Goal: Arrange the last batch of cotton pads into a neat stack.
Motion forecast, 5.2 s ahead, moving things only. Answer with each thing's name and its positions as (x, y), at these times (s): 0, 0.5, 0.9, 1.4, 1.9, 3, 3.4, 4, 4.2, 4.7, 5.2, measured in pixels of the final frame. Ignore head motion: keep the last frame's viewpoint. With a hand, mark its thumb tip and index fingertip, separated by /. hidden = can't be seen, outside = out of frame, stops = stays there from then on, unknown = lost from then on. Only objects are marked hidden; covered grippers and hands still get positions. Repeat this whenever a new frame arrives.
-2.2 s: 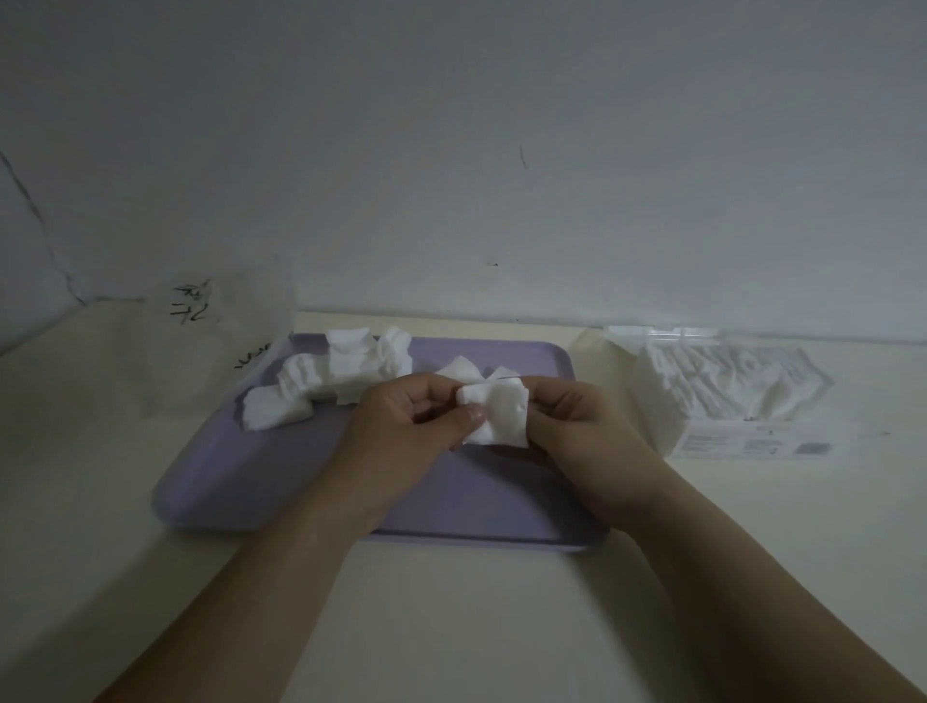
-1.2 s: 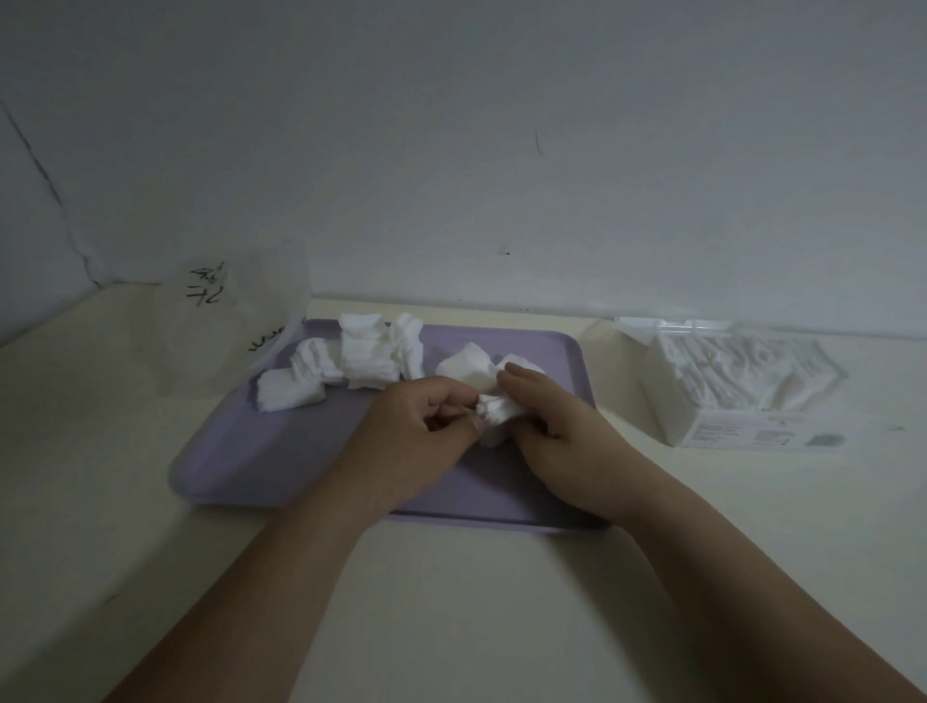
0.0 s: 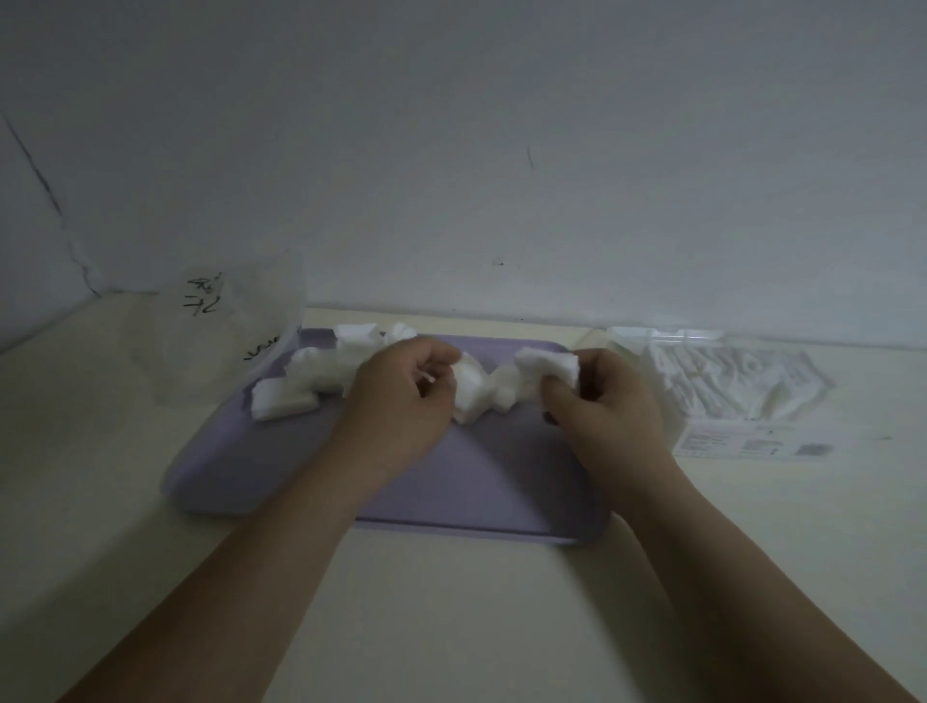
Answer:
white cotton pad stack: (546, 373) (581, 364) (565, 361) (542, 380) (536, 390) (534, 383) (514, 391) (502, 395) (509, 396) (511, 401) (516, 415)
loose white cotton pads: (477, 388) (497, 412) (524, 382) (530, 404) (530, 410) (448, 374) (486, 406) hidden hidden hidden hidden
left hand: (444, 376)/(463, 364) (505, 403)/(490, 388) (524, 349)/(536, 339) (536, 383)/(524, 365) (541, 372)/(531, 367) (452, 375)/(445, 369) (479, 400)/(484, 387) (479, 393)/(468, 396) (485, 403)/(480, 399) (492, 410)/(484, 408) (510, 448)/(487, 394)
right hand: (547, 382)/(550, 380) (580, 368)/(589, 363) (565, 372)/(562, 365) (540, 388)/(526, 382) (543, 388)/(518, 397) (540, 386)/(546, 373) (513, 398)/(512, 381) (513, 382)/(506, 375) (494, 400)/(513, 344) (497, 427)/(501, 374) (515, 450)/(503, 367)

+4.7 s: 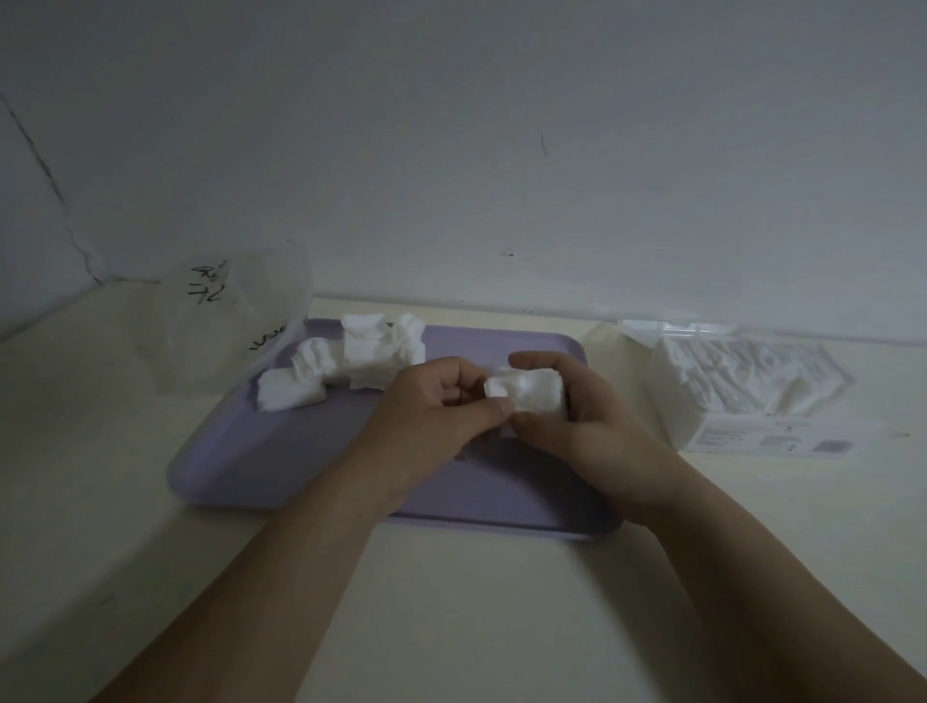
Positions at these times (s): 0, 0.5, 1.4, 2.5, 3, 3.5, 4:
white cotton pad stack: (524, 394) (529, 408) (514, 409) outside (910, 354) (822, 347) (780, 382)
clear box of cotton pads: (750, 391) (750, 391) (750, 391) (750, 391) (736, 432) (735, 438) (729, 432)
left hand: (505, 403)/(497, 401) (523, 442)/(499, 387) (497, 399)/(500, 387) (838, 348)/(843, 327) (820, 388)/(813, 389) (784, 391)/(791, 415) (787, 391)/(801, 389)
right hand: (511, 420)/(514, 366) (528, 444)/(515, 359) (510, 418)/(510, 377) outside (916, 358)/(920, 377) (823, 364)/(845, 369) (806, 369)/(816, 376)

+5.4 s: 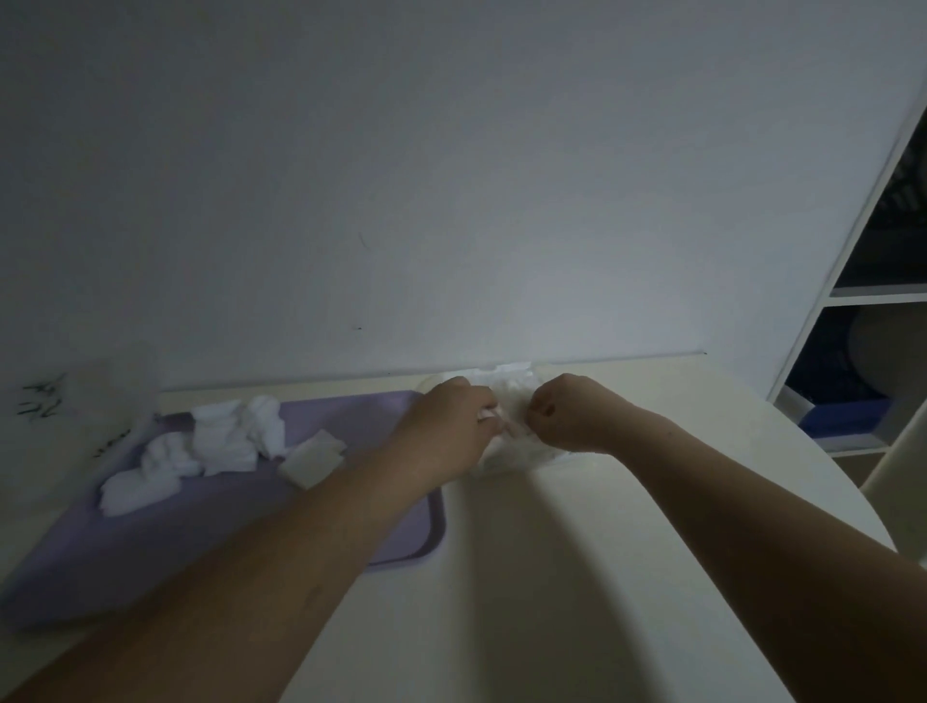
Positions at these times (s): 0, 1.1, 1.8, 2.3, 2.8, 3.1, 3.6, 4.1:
flat white cotton pad: (313, 459) hidden hidden hidden (358, 477) (351, 478) (371, 415) (347, 452)
small stack of square cotton pads: (138, 491) hidden hidden (262, 464) (228, 467) (214, 437) (333, 497) (325, 512)
crumpled white cotton pads: (168, 455) hidden (184, 464) (227, 443) (187, 462) stops
squarish clump of cotton pads: (222, 438) (222, 438) (246, 441) (272, 445) (237, 453) stops
ruffled bunch of cotton pads: (265, 426) (265, 426) (312, 441) (329, 440) (316, 451) stops
left hand: (496, 415)/(497, 410) (226, 499)/(186, 413) (289, 474)/(303, 430) (242, 475)/(263, 436) (235, 487)/(231, 464) (228, 450)/(217, 443) (329, 511)/(332, 502) (331, 435)/(335, 437)
right hand: (537, 420)/(549, 438) (258, 487)/(277, 387) (325, 469)/(309, 400) (345, 471)/(342, 444) (375, 491)/(384, 472) (353, 471)/(361, 470) (372, 444)/(363, 414) (358, 459)/(349, 446)

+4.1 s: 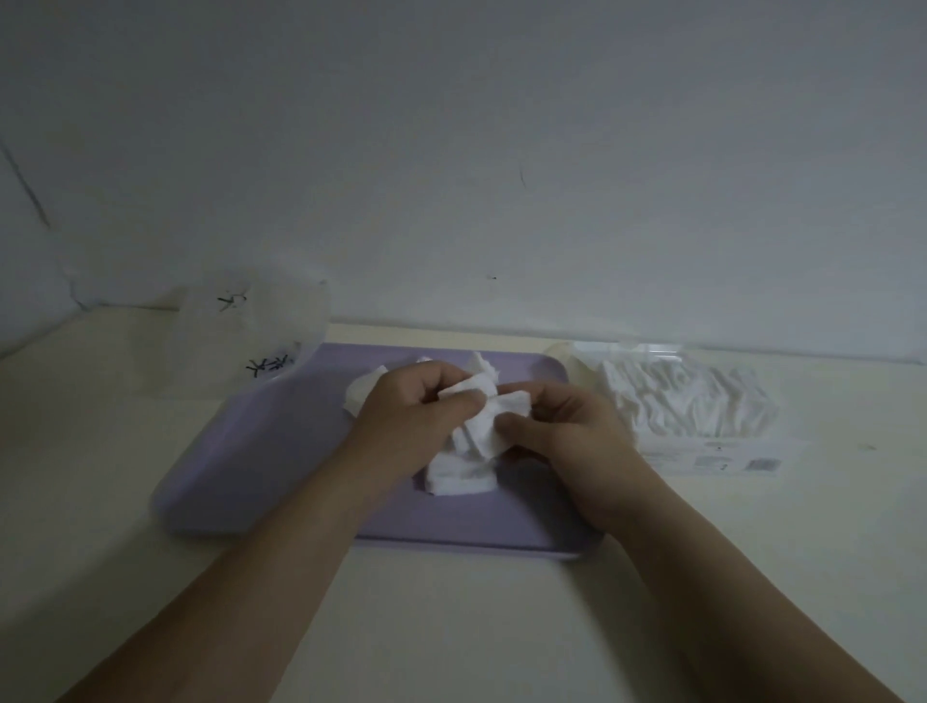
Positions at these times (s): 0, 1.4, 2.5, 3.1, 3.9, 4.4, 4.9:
flat white cotton pad: (488, 415) (492, 408) (507, 412) (524, 412) hidden hidden hidden
small stack of square cotton pads: (461, 474) (461, 474) (461, 474) (473, 431) (479, 434) (473, 425) (486, 436)
left hand: (478, 394)/(481, 396) (476, 404)/(463, 418) (463, 443)/(457, 430) (468, 439)/(467, 414) (459, 431)/(470, 413) (443, 394)/(468, 390) (461, 416)/(463, 384)
right hand: (501, 426)/(492, 409) (494, 406)/(484, 405) (518, 407)/(522, 406) (505, 420)/(505, 419) (499, 423)/(484, 398) (501, 431)/(479, 407) (490, 441)/(490, 398)

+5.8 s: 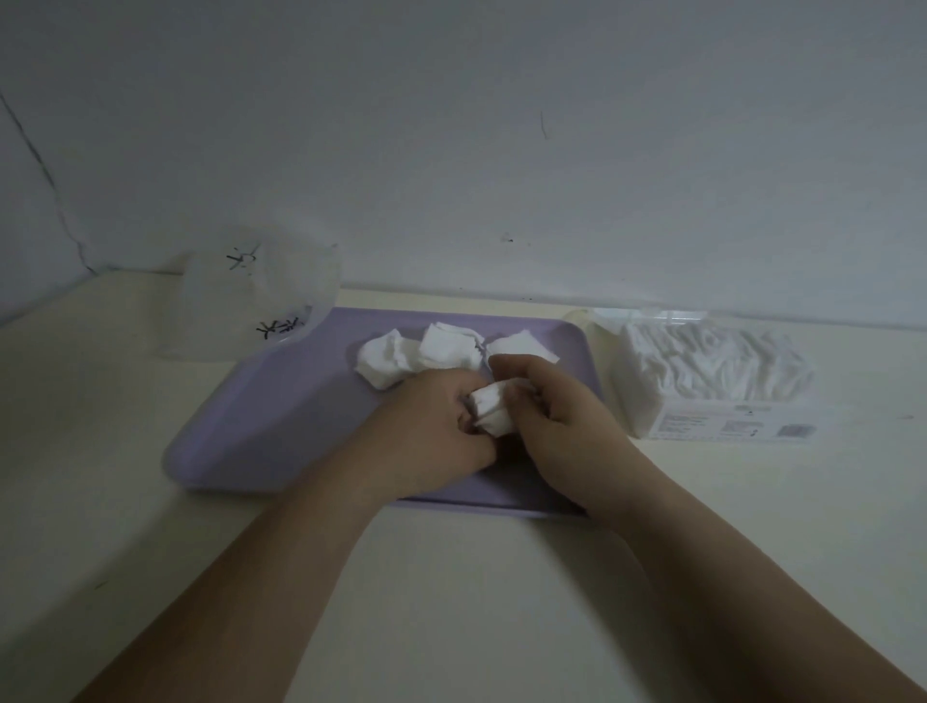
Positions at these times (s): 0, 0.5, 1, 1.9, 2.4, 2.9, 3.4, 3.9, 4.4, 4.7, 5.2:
small stack of square cotton pads: (497, 407) (506, 400) (498, 392) (599, 336) (551, 348) (517, 385) (521, 378) (535, 373) (526, 383) (533, 369) (499, 395)
ruffled bunch of cotton pads: (520, 351) (520, 351) (520, 351) (542, 359) (492, 379) (473, 377) (475, 373) (487, 375) (479, 373) (472, 367) (477, 391)
left hand: (488, 443)/(482, 431) (486, 400)/(489, 383) (502, 411)/(501, 349) (536, 359)/(507, 340) (481, 387)/(476, 374) (471, 385)/(476, 370) (463, 379)/(469, 368) (471, 380)/(473, 363) (473, 373)/(471, 359) (463, 377)/(447, 335) (481, 401)/(473, 366)
right hand: (517, 390)/(491, 366) (511, 403)/(509, 358) (508, 393)/(508, 366) (598, 348)/(610, 342) (549, 358)/(557, 366) (505, 384)/(517, 385) (524, 375)/(515, 346) (535, 371)/(526, 347) (523, 380)/(515, 358) (544, 367)/(548, 340) (521, 393)/(510, 374)

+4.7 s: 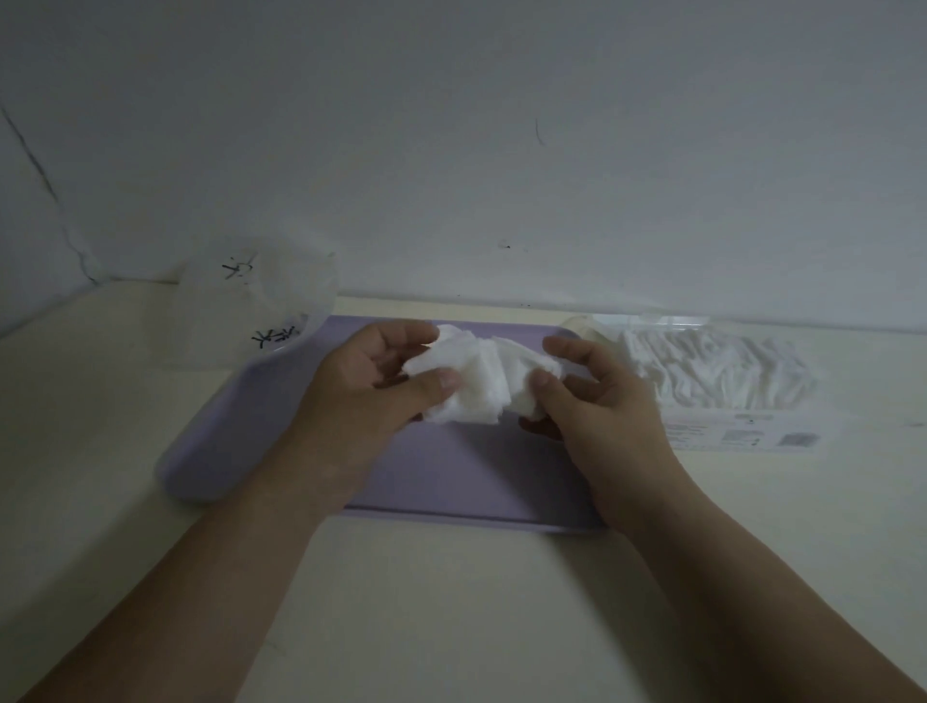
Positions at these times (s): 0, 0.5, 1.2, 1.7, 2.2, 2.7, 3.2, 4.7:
small stack of square cotton pads: (527, 377) (492, 405) (482, 413) (481, 409) (492, 399) (496, 394) (489, 387) (493, 405)
ruffled bunch of cotton pads: (461, 377) (466, 400) hidden hidden hidden hidden hidden hidden
left hand: (454, 386)/(439, 343) (474, 411)/(465, 375) (487, 451)/(479, 380) (480, 442)/(499, 380) (480, 400)/(474, 367) (455, 394)/(453, 385) (460, 383)/(466, 363) (478, 397)/(469, 388)
right hand: (538, 376)/(543, 348) (515, 401)/(503, 383) (486, 407)/(489, 357) (494, 457)/(486, 357) (496, 403)/(493, 358) (496, 418)/(491, 366) (514, 397)/(495, 362) (481, 430)/(486, 372)

